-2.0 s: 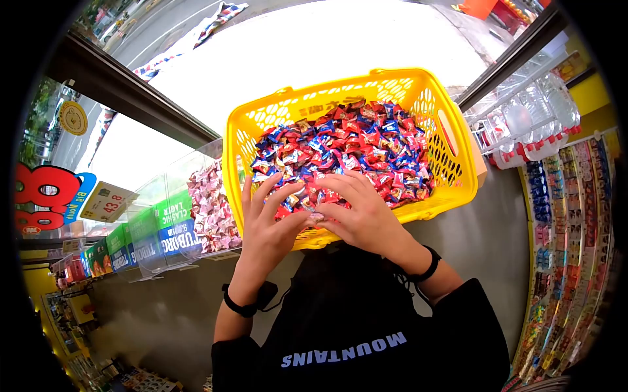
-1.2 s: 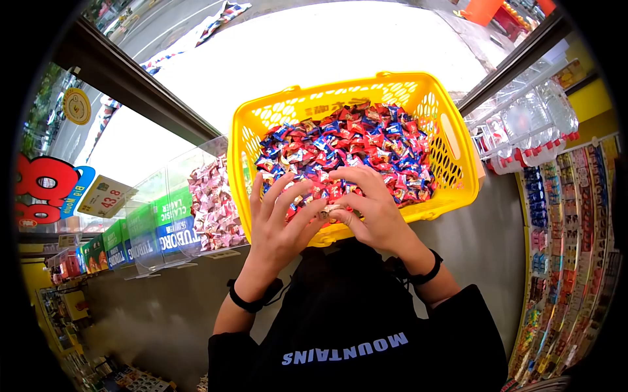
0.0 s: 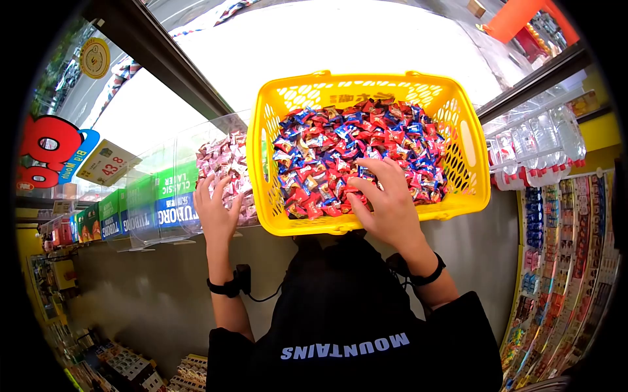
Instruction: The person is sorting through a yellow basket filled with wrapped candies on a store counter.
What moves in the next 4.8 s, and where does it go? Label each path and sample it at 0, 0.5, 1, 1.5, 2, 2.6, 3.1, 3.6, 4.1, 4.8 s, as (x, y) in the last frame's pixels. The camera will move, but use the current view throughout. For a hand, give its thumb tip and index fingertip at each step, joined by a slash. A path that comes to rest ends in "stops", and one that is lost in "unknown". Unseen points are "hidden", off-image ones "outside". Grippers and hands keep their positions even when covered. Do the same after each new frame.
pink wrapped candy: hidden hidden hidden hidden (469, 173) (361, 201) (335, 198) (267, 177) hidden hidden
left hand: (237, 197)/(226, 179) (299, 198)/(308, 167) (444, 179)/(465, 164) (444, 179)/(440, 165) (465, 183)/(464, 170) (365, 217)/(358, 203) (327, 206)/(320, 199) (260, 188)/(255, 172) (232, 187)/(222, 177) (253, 186)/(241, 157)
right hand: (352, 194)/(356, 187) (374, 201)/(378, 189) (463, 201)/(472, 191) (484, 203)/(493, 191) (476, 195)/(487, 178) (377, 214)/(376, 200) (344, 207)/(342, 195) (347, 203)/(338, 193) (346, 194)/(334, 185) (350, 188)/(346, 178)

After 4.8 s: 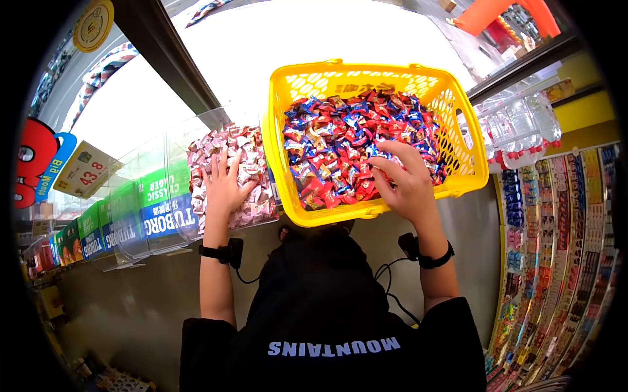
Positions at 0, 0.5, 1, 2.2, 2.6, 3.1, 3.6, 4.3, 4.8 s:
left hand: (252, 183)/(238, 152) (254, 183)/(239, 151) (325, 194)/(325, 161) (332, 195)/(333, 187) (224, 193)/(218, 190) (233, 193)/(218, 177) (309, 164)/(321, 130) (401, 163)/(406, 157) (387, 164)/(382, 154)
right hand: (376, 172)/(373, 161) (403, 138)/(401, 134) (389, 137)/(390, 127) (376, 192)/(376, 181) (376, 183)/(376, 170) (375, 178)/(377, 168) (440, 169)/(443, 157) (462, 157)/(466, 149) (462, 156)/(466, 150)

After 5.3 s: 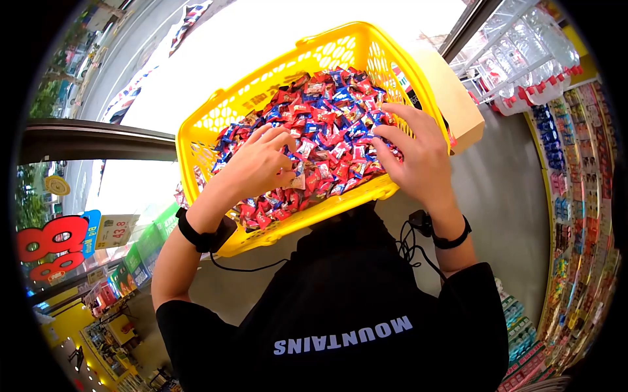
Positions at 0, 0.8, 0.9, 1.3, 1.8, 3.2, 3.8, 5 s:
pink wrapped candy: (297, 180) (287, 211) (279, 214) (234, 237) (200, 253) hidden hidden hidden
left hand: (289, 176)/(282, 173) (281, 217)/(274, 205) (276, 219)/(267, 209) (234, 241)/(224, 236) (198, 254)/(188, 253) (221, 234)/(207, 215) (239, 218)/(229, 200) (248, 227)/(243, 217)
right hand: (375, 143)/(380, 130) (296, 208)/(293, 202) (288, 213)/(283, 207) (237, 242)/(236, 231) (212, 250)/(203, 243) (247, 231)/(231, 228) (330, 158)/(333, 144) (254, 229)/(250, 221)

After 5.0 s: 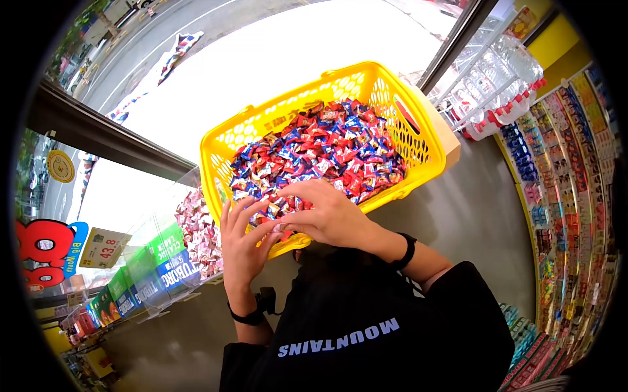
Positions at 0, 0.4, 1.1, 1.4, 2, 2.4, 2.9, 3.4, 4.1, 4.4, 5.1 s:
pink wrapped candy: (281, 229) (283, 230) (285, 233) (230, 230) hidden hidden hidden hidden hidden hidden hidden
left hand: (278, 233)/(275, 222) (279, 231)/(276, 226) (284, 240)/(280, 224) (234, 236)/(224, 224) (213, 245)/(201, 239) (246, 225)/(234, 208) (258, 220)/(250, 201) (243, 219)/(226, 194) (237, 217)/(229, 193) (234, 217)/(228, 194) (229, 227)/(228, 193)
right hand: (292, 229)/(289, 220) (290, 234)/(286, 221) (296, 229)/(287, 225) (295, 222)/(286, 216) (295, 221)/(287, 213) (296, 220)/(284, 213) (311, 195)/(292, 186) (293, 229)/(273, 243) (315, 183)/(286, 179) (315, 185)/(283, 180) (305, 205)/(270, 201)

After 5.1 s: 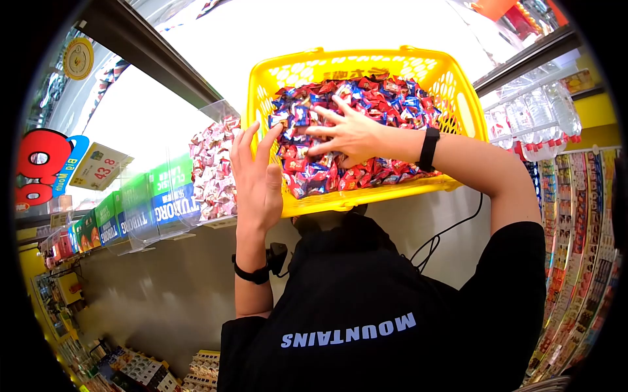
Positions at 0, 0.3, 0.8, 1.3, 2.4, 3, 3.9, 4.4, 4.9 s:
pink wrapped candy: hidden hidden hidden hidden hidden hidden (331, 196) (305, 200) (246, 167)
right hand: (342, 168)/(307, 153) (349, 141)/(313, 121) (354, 145)/(318, 126) (366, 175)/(349, 167) (388, 119)/(392, 110) (410, 126)/(418, 122) (340, 204)/(347, 191) (317, 198)/(311, 192) (306, 182)/(293, 176)

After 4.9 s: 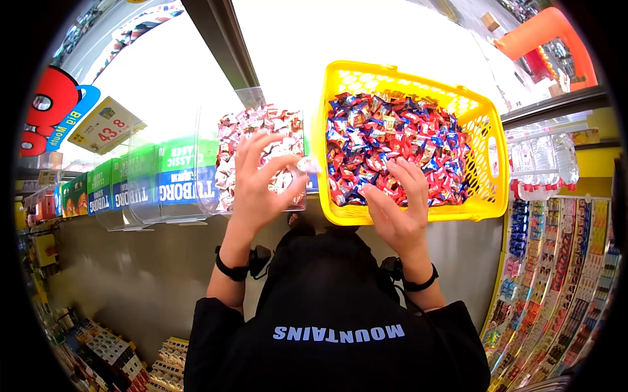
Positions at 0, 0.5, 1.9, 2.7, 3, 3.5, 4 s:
pink wrapped candy: hidden hidden hidden (425, 201) (386, 208) (360, 215) hidden
left hand: (302, 179)/(295, 168) (284, 124)/(287, 95) (431, 157)/(431, 145) (408, 206)/(416, 199) (374, 216)/(373, 205) (354, 221)/(351, 207) (273, 192)/(264, 182)
right hand: (373, 195)/(369, 187) (377, 190)/(378, 180) (462, 195)/(471, 188) (427, 208)/(437, 195) (395, 211)/(398, 201) (376, 219)/(374, 207) (379, 201)/(376, 191)

